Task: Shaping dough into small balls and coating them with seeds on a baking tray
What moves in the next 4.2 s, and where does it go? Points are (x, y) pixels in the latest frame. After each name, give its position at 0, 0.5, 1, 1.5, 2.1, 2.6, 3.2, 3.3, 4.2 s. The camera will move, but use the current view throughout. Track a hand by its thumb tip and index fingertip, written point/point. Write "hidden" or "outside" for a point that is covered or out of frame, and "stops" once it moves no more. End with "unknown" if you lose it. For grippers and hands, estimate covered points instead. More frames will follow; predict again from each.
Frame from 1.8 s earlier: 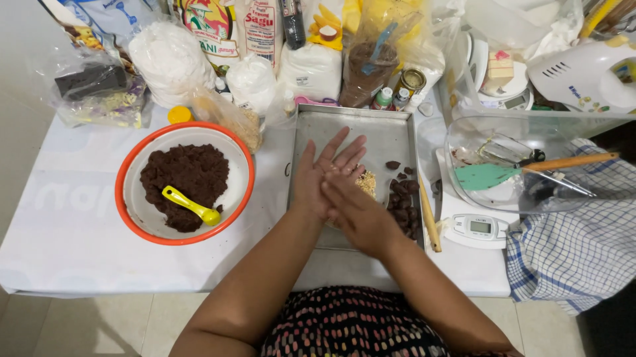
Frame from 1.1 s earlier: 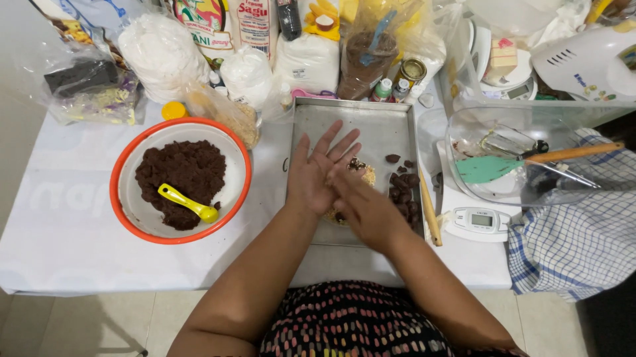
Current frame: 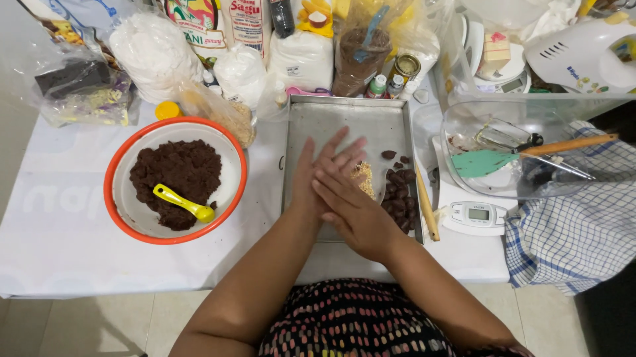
small chocolate dough ball: hidden hidden hidden (364, 202) hidden hidden (351, 194) stops
left hand: (309, 138)/(345, 128) (306, 140)/(339, 127) (309, 140)/(344, 129) (286, 130)/(316, 118) (284, 130)/(315, 119) (283, 131)/(314, 120) (280, 131)/(309, 119) (279, 131)/(309, 119) (271, 128)/(300, 117)
right hand: (323, 215)/(311, 182) (335, 199)/(331, 170) (322, 185)/(317, 168) (368, 167)/(368, 159) (366, 201)/(358, 191) (351, 201)/(344, 197) (348, 202)/(343, 187) (350, 194)/(346, 178) (315, 265)/(297, 264)

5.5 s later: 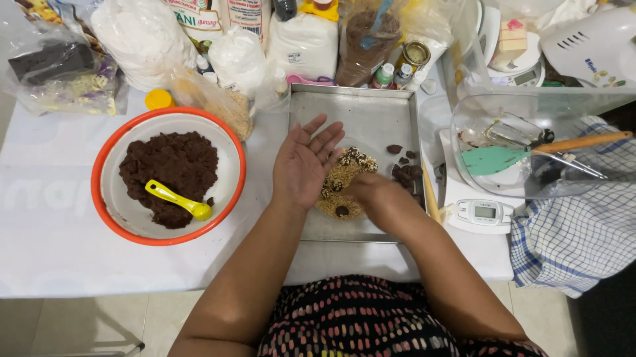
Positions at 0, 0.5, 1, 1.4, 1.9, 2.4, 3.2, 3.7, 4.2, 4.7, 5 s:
small chocolate dough ball: hidden (364, 176) (355, 178) (354, 180) (352, 184) stops
right hand: (353, 199)/(344, 195) (366, 177)/(361, 174) (354, 182)/(349, 174) (357, 179)/(351, 172) (353, 184)/(347, 177) (356, 187)/(349, 172) (348, 190)/(343, 181) stops

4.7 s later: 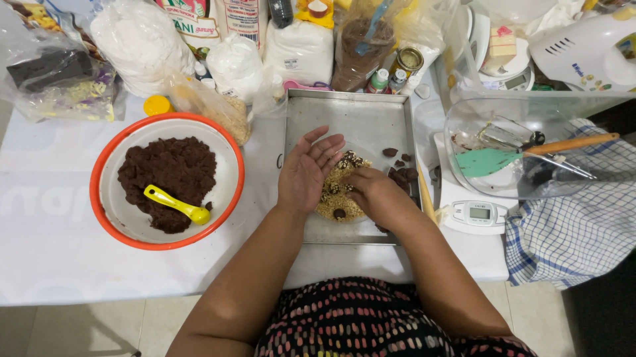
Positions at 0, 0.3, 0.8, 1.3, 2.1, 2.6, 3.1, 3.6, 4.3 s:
small chocolate dough ball: (349, 187) (350, 189) (333, 187) (333, 187) (333, 187) (333, 187) (333, 187) (333, 187) hidden
small chocolate dough ball: (339, 213) (339, 213) (339, 213) (346, 200) (359, 177) (354, 179) (346, 195) (345, 199) (344, 201)
left hand: (301, 139)/(326, 127) (291, 136)/(317, 124) (276, 137)/(302, 120) (279, 137)/(305, 121) stops
right hand: (345, 191)/(341, 181) (347, 196)/(343, 181) (343, 193)/(339, 190) (364, 197)/(356, 190) (358, 177)/(354, 166) (356, 182)/(349, 171) (343, 193)/(339, 184) (352, 191)/(346, 185) (341, 207)/(335, 193)

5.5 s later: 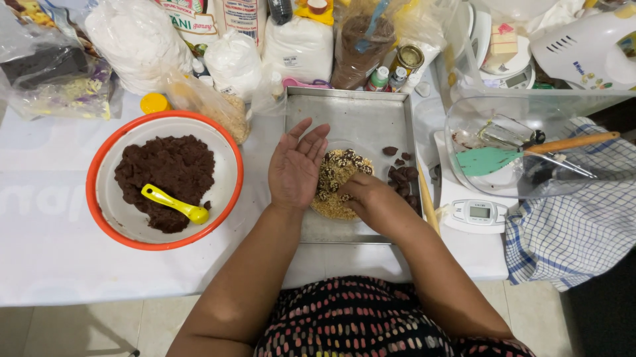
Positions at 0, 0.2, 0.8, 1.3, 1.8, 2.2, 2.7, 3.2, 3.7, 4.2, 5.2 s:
small chocolate dough ball: (345, 196) (347, 195) (351, 190) (348, 194) (337, 203) (335, 207) (344, 203) (348, 197) hidden hidden hidden
left hand: (282, 135)/(308, 120) (282, 134)/(308, 119) (281, 134)/(307, 120) (281, 134)/(308, 120) (283, 134)/(308, 119) (282, 135)/(307, 120) (282, 135)/(307, 120) (294, 138)/(318, 125) (325, 140)/(361, 128) (297, 130)/(331, 115) (292, 131)/(327, 114)
right hand: (342, 203)/(338, 191) (346, 199)/(342, 185) (350, 189)/(347, 185) (352, 195)/(345, 185) (341, 207)/(335, 196) (334, 213)/(330, 203) (343, 203)/(337, 194) (348, 204)/(337, 190) (329, 211)/(320, 179) (341, 200)/(335, 168) (338, 209)/(332, 175)

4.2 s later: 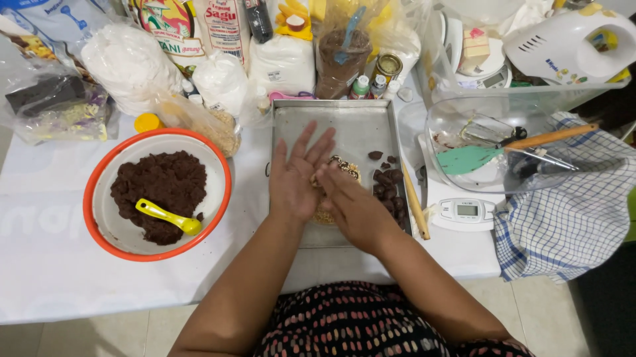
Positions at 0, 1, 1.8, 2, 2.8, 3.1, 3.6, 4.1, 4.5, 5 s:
wooden-handled pastry brush: (415, 203) (415, 203) (415, 203) (415, 203) (415, 203) (410, 187) (419, 169) (473, 161) (410, 186) (402, 196)
small chocolate dough ball: hidden hidden hidden (311, 184) (322, 193) (309, 186) (296, 183) (316, 189) (322, 194) (322, 196)
left hand: (279, 139)/(311, 123) (274, 140)/(307, 123) (298, 146)/(333, 133) (287, 143)/(320, 128) (302, 154)/(336, 142) (294, 145)/(320, 133) (280, 143)/(301, 127) (303, 144)/(329, 129) (308, 145)/(340, 129) (302, 144)/(343, 129)
right hand: (323, 204)/(317, 173) (320, 212)/(312, 179) (305, 215)/(298, 183) (341, 195)/(329, 173) (329, 200)/(330, 173) (418, 205)/(416, 197) (427, 188)/(431, 167) (435, 178)/(438, 160) (369, 193)/(381, 175) (356, 201)/(370, 185)

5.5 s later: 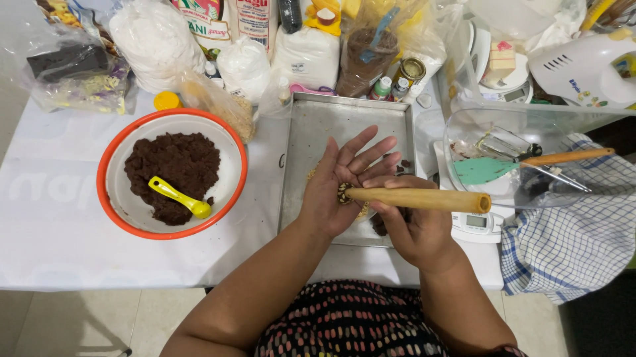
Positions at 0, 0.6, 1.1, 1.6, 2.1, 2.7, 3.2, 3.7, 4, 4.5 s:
wooden-handled pastry brush: (417, 198) (414, 196) (412, 198) (402, 200) (455, 175) (381, 195) (392, 195) (367, 191) (367, 175) (334, 80)
small chocolate dough ball: (344, 193) (341, 192) (342, 191) (343, 193) (338, 184) (340, 181) (336, 178) (333, 185) (333, 185) (324, 111)
left hand: (329, 139)/(374, 128) (326, 140)/(370, 127) (324, 138)/(372, 125) (324, 141)/(371, 129) (302, 134)/(353, 113) (284, 140)/(340, 101) (285, 131)/(343, 97) (290, 134)/(347, 105) (293, 143)/(340, 114) (256, 151)/(280, 127)
right hand: (371, 200)/(388, 184) (363, 204)/(377, 184) (367, 202)/(379, 186) (353, 206)/(368, 184) (425, 182)/(430, 176) (340, 194)/(355, 180) (355, 188)/(359, 179) (337, 193)/(346, 177) (336, 190)/(347, 177) (325, 113)/(332, 103)

